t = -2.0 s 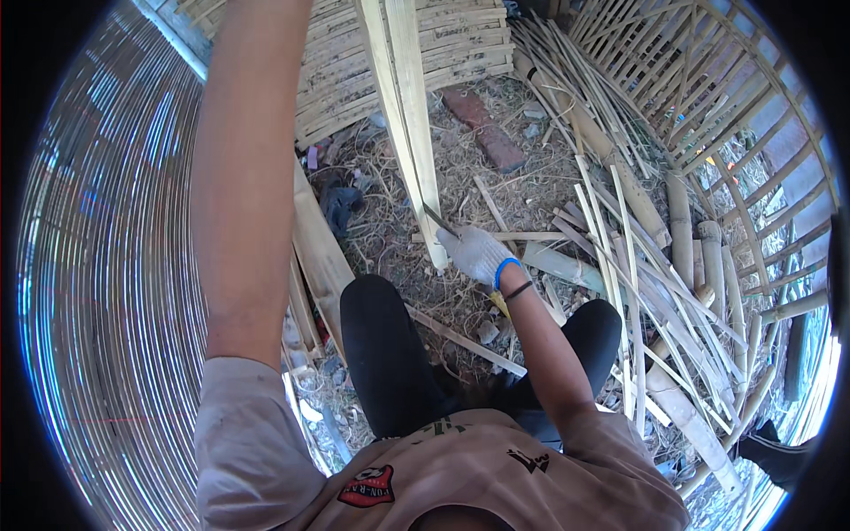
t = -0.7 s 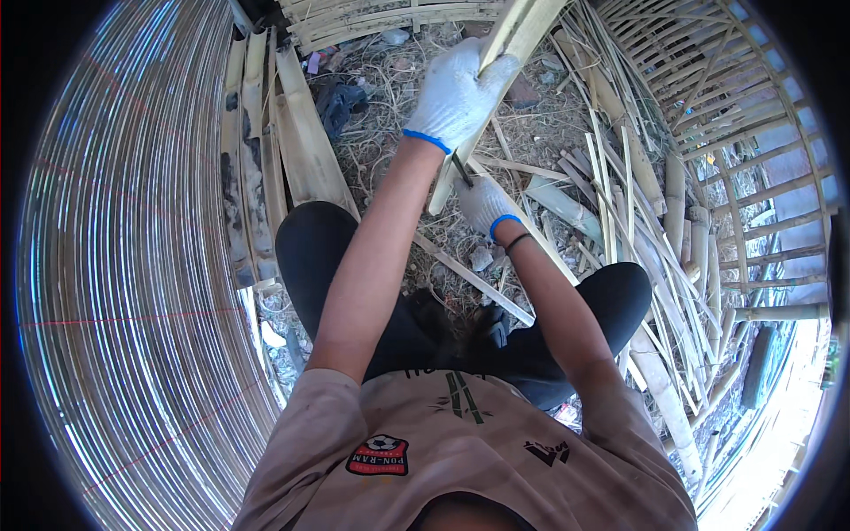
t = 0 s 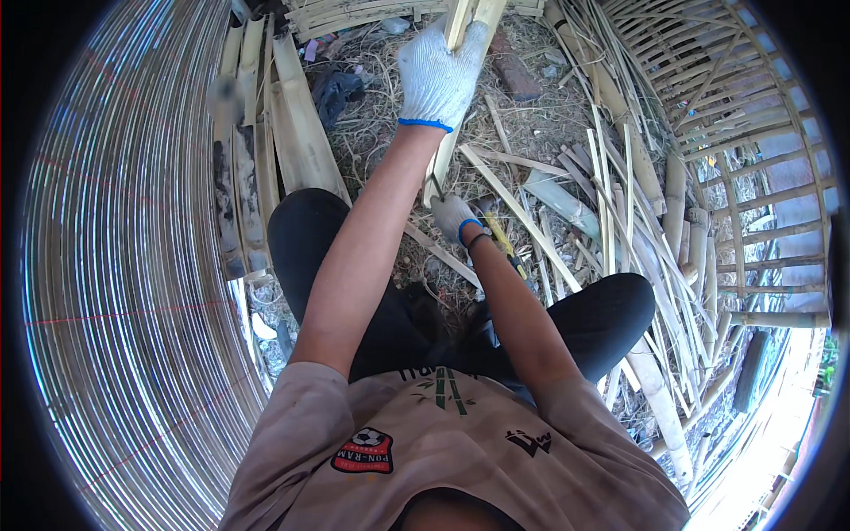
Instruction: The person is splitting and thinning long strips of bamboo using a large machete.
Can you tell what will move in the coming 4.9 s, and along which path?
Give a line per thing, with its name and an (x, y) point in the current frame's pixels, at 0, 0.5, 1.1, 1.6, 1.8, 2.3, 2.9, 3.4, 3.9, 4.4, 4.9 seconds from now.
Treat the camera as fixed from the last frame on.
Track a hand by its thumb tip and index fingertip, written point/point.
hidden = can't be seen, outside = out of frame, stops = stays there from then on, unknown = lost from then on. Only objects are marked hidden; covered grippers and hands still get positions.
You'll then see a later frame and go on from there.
machete: (438, 190) (456, 184) (445, 172) (447, 216) (469, 219) (796, 120) (730, 63) (438, 107) (474, 194) (456, 206) hidden
long bamboo strip: (453, 40) (504, 51) (458, 44) (394, 42) (402, 35) (320, 21) (339, 32) (343, 36) (381, 33) outside outside
long bamboo strip: (478, 40) (523, 58) (492, 55) (431, 47) (435, 42) (350, 9) (369, 28) (371, 25) (410, 31) outside outside
left hand: (485, 27)/(472, 21) (539, 42)/(522, 35) (495, 28)/(479, 32) (428, 28)/(420, 32) (434, 17)/(423, 17) (357, 34)/(355, 31) (362, 27)/(363, 28) (369, 36)/(368, 29) (415, 43)/(419, 42) (405, 43)/(419, 55) (434, 19)/(446, 35)
right hand: (431, 198)/(439, 209) (451, 199)/(466, 207) (440, 192)/(446, 201) (458, 234)/(465, 237) (473, 240)/(482, 241) (787, 118)/(766, 85) (725, 77)/(698, 59) (511, 150)/(494, 166) (473, 207)/(471, 222) (444, 233)/(453, 234) (425, 221)/(435, 212)

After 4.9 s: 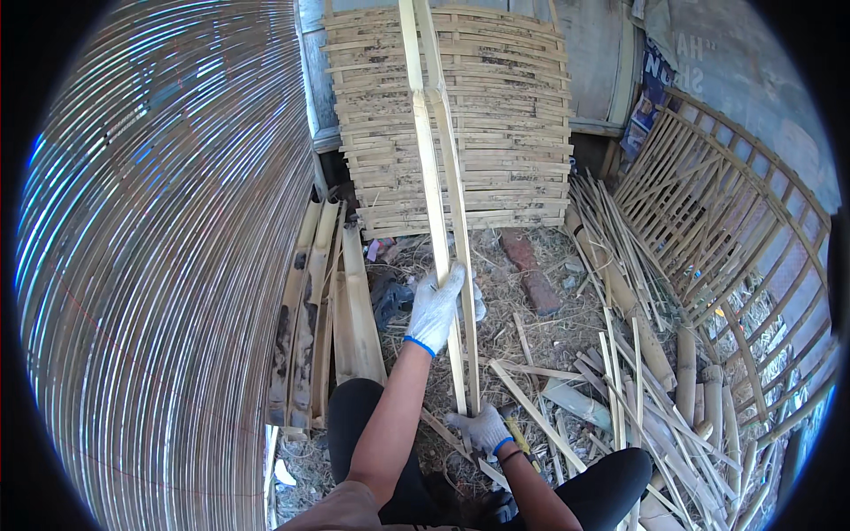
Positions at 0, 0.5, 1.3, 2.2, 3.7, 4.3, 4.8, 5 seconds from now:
long bamboo strip: (433, 206) (444, 204) (458, 257) (462, 270) (510, 274) (504, 289) (537, 310) (545, 311)
long bamboo strip: (457, 206) (463, 224) (467, 269) (517, 270) (566, 338) (610, 316) (579, 313) (579, 312)
left hand: (462, 263)/(470, 274) (464, 278)/(461, 266) (469, 293)/(468, 283) (474, 290)/(474, 281) (508, 289)/(510, 285) (502, 323)/(503, 333) (530, 367)/(534, 365) (534, 367)/(540, 362)
right hand: (448, 420)/(457, 413) (441, 416)/(449, 425) (474, 392)/(469, 394) (488, 384)/(489, 387) (542, 385)/(534, 389) (560, 368)/(560, 370) (541, 355)/(542, 351) (538, 354)/(539, 353)

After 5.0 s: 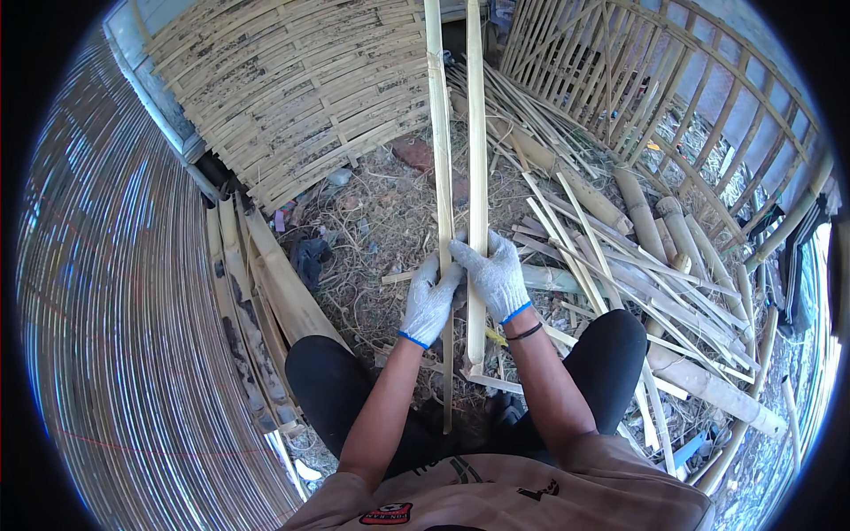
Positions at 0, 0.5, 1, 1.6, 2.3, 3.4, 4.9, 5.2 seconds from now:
long bamboo strip: (444, 199) (438, 204) (394, 205) (404, 194) (435, 199) (442, 195) (363, 211) (372, 232)
long bamboo strip: (478, 186) (473, 191) (471, 182) (590, 197) (546, 195) (541, 192) (404, 221) (390, 219)
thin bamboo sliver: hidden (450, 185) (448, 182) (445, 178) (452, 232) (455, 159) hidden hidden
left hand: (457, 260)/(463, 253) (441, 253)/(451, 257) (410, 248)/(418, 262) (419, 245)/(426, 261) (425, 247)/(433, 267) (435, 244)/(444, 265) (375, 225)/(388, 219) (374, 232)/(394, 229)
right hand: (453, 246)/(455, 244) (451, 241)/(452, 245) (453, 241)/(458, 250) (544, 205)/(542, 216) (513, 218)/(512, 223) (540, 213)/(543, 229) (433, 302)/(437, 298) (421, 309)/(437, 290)

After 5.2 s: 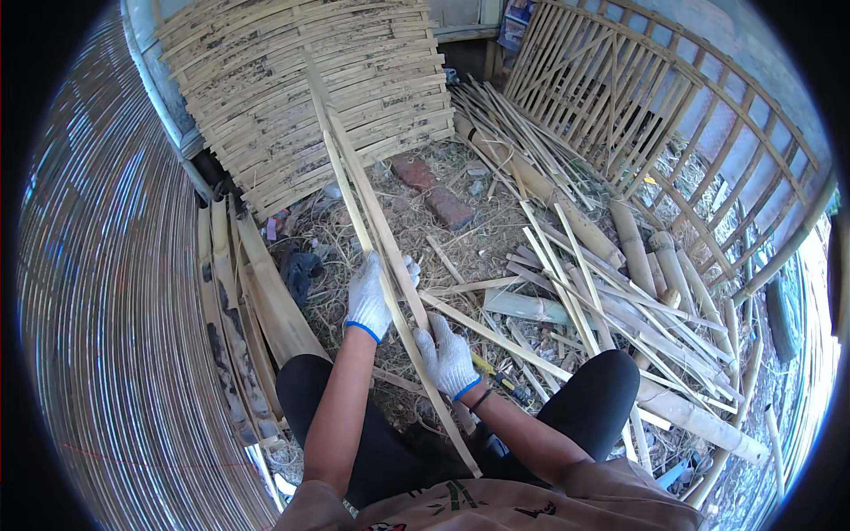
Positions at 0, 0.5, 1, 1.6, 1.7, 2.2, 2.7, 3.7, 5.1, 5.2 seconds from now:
long bamboo strip: (368, 252) (361, 229) (322, 119) (394, 287) (400, 287) (423, 261) (420, 287) (384, 331) stops
long bamboo strip: (388, 242) (360, 196) (360, 85) (421, 288) (424, 287) (419, 249) (420, 269) (402, 283) (405, 287) (407, 288)
thin bamboo sliver: hidden (392, 246) (350, 131) hidden hidden hidden hidden (473, 301) (488, 280) (494, 277)
left hand: (369, 253)/(390, 251) (393, 242)/(383, 227) (303, 199)/(285, 179) (372, 305)/(357, 289) (373, 306)/(357, 291) (361, 301)/(342, 287) (360, 312)/(337, 297) (334, 315)/(311, 311) (339, 318)/(320, 315) (339, 316)/(321, 313)
right hand: (414, 335)/(429, 317) (399, 338)/(408, 316) (439, 294)/(447, 276) (465, 277)/(460, 270) (468, 274)/(461, 269) (497, 266)/(508, 263) (547, 255)/(543, 250) (531, 248)/(518, 252) (557, 241)/(559, 252) (569, 241)/(571, 255)

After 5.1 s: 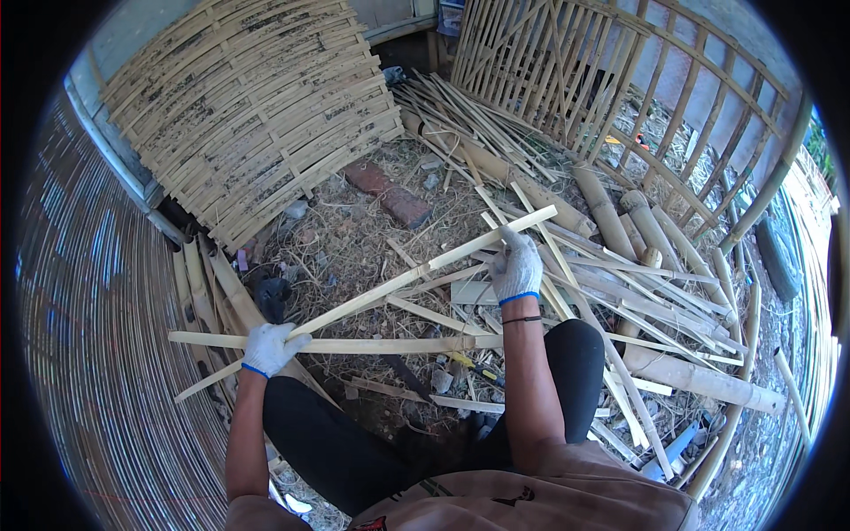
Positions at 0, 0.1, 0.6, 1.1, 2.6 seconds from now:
long bamboo strip: (359, 345) (358, 345) (325, 249) (210, 244) (597, 272)
long bamboo strip: (372, 295) (374, 296) (280, 232) (195, 239) (586, 255)
thin bamboo sliver: (445, 276) (451, 272) (458, 233) hidden hidden
left hand: (308, 337)/(292, 336) (309, 335)/(293, 335) (267, 302)/(256, 317) (236, 316)/(231, 327) (327, 279)/(311, 268)
right hand: (511, 223)/(515, 234) (523, 220)/(528, 235) (606, 239)/(588, 243) (646, 251)/(635, 245) (546, 251)/(543, 252)

